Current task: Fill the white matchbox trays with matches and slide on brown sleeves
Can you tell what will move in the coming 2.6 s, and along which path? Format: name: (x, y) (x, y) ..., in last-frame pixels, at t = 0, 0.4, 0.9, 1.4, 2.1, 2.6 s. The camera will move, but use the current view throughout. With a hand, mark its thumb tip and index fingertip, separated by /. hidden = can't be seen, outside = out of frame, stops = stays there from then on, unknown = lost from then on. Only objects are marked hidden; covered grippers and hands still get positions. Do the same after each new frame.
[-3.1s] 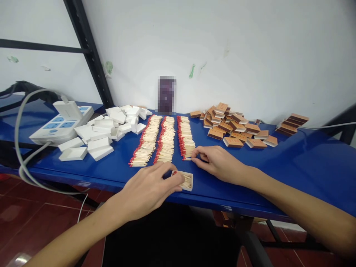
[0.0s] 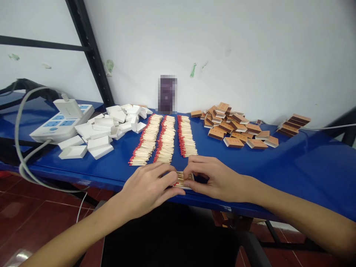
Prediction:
left hand: (183, 191)/(173, 185) (184, 192)/(176, 180) (184, 192)/(179, 178) (185, 193)/(181, 169) (184, 192)/(182, 174) (184, 193)/(182, 174)
right hand: (185, 183)/(187, 185) (193, 158)/(193, 159) (195, 156)/(194, 158) (194, 165)/(195, 168) (195, 160)/(193, 161) (196, 163)/(197, 166)

